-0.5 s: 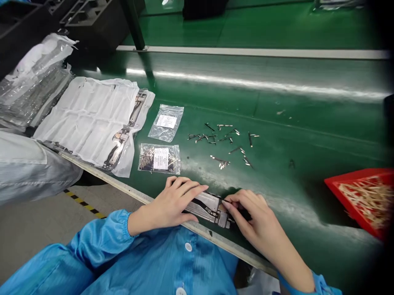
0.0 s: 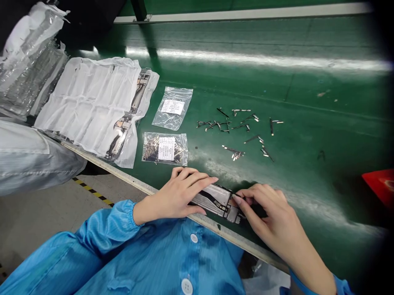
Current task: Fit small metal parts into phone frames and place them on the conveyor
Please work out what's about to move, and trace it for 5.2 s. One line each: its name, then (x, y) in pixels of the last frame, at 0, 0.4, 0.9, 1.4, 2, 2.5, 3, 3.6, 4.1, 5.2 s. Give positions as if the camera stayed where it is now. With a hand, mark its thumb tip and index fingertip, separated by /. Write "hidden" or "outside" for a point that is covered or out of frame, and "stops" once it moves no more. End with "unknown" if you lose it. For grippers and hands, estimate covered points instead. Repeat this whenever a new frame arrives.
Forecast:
black phone frame: (219, 202) (219, 203) (237, 222) (245, 230) (245, 224) (242, 217) (235, 221) outside stops
bunch of small metal strips: (234, 152) (234, 152) (234, 152) (234, 152) (234, 152) (234, 152) (234, 152) (234, 152) (234, 152) (242, 169)
left hand: (209, 216)/(217, 179) (210, 215)/(219, 181) (217, 227)/(220, 205) (217, 228)/(221, 206) (230, 210)/(221, 196) (211, 198)/(198, 204) (208, 198)/(217, 203) (197, 210)/(206, 209) (193, 200)/(208, 202) (245, 172)/(246, 168)
right hand: (238, 198)/(237, 199) (236, 200)/(237, 200) (247, 210)/(244, 207) (257, 209)/(249, 209) (257, 214)/(253, 215) (249, 217)/(253, 221) (239, 217)/(232, 211) (344, 85)/(353, 81) (286, 120)/(276, 123) (273, 154)/(268, 157)

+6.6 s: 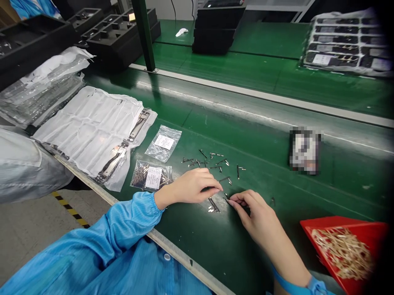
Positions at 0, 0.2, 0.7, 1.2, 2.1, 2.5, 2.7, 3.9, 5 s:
bunch of small metal strips: (213, 205) (213, 205) (213, 205) (213, 205) (212, 204) (218, 200) (223, 192) stops
left hand: (221, 190)/(222, 192) (221, 191)/(222, 193) (225, 193)/(218, 200) (228, 194)/(218, 201) (218, 205)/(219, 197) (220, 199)/(218, 200) (223, 193)/(228, 189) (230, 195)/(217, 195) (228, 198)/(214, 194)
right hand: (231, 200)/(230, 201) (230, 200)/(230, 204) (229, 202)/(229, 200) (229, 200)/(229, 202) (254, 191)/(254, 184) (242, 197)/(239, 195) (230, 200)/(229, 198) (228, 201)/(226, 203) (230, 199)/(227, 194)

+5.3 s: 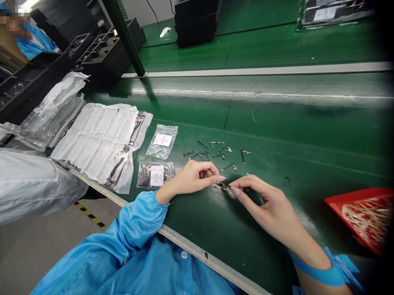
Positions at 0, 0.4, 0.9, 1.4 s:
bunch of small metal strips: (223, 185) (225, 184) (231, 188) hidden
left hand: (231, 181)/(217, 182) (225, 174)/(225, 168) (244, 200)/(250, 174) (243, 196)/(239, 197)
right hand: (233, 189)/(230, 189) (233, 186)/(231, 187) (234, 185)/(231, 186) outside

